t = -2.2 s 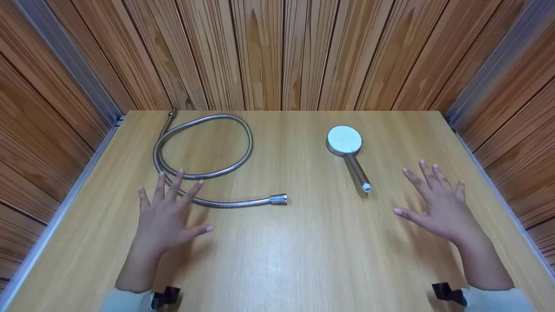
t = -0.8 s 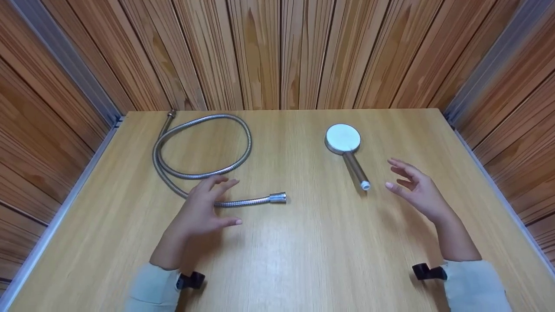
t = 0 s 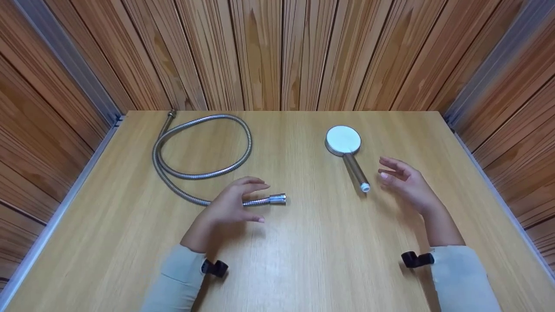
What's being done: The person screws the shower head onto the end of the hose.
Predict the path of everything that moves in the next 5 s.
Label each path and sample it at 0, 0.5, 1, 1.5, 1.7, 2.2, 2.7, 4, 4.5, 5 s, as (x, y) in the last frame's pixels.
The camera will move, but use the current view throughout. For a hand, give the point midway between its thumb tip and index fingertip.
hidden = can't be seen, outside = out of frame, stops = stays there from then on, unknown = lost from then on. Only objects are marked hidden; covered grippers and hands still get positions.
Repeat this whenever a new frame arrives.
chrome shower head: (348, 155) (348, 155) (347, 155) (346, 149) (349, 148) (351, 146) (349, 147) (367, 138) (361, 142) (359, 141)
flexible metal shower hose: (200, 176) (200, 176) (200, 176) (199, 178) (198, 178) (197, 179) (194, 179) (188, 182) stops
left hand: (271, 204) (280, 200) (281, 202) (281, 202) (280, 203) (279, 203) (282, 200) (298, 186) (304, 185) (308, 183)
right hand: (385, 166) (375, 165) (358, 169) (354, 167) (350, 168) (349, 166) (347, 162) (358, 147) (352, 147) (349, 147)

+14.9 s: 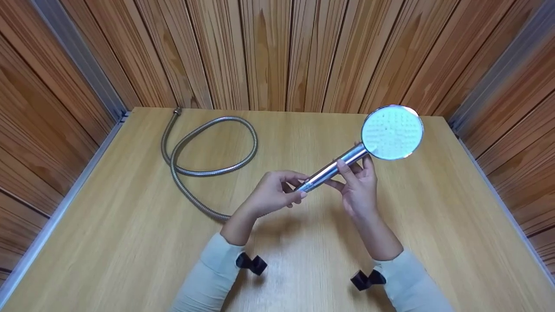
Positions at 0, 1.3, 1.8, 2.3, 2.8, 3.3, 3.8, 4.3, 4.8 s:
chrome shower head: (364, 150) (361, 151) (360, 148) (360, 149) (360, 147) (366, 150) (376, 152) (379, 155) (376, 164)
left hand: (313, 189) (312, 197) (316, 198) (317, 195) (318, 194) (317, 196) (301, 204) (293, 208) (293, 211)
right hand: (351, 153) (347, 158) (348, 156) (349, 157) (353, 159) (359, 162) (366, 161) (371, 164) (371, 172)

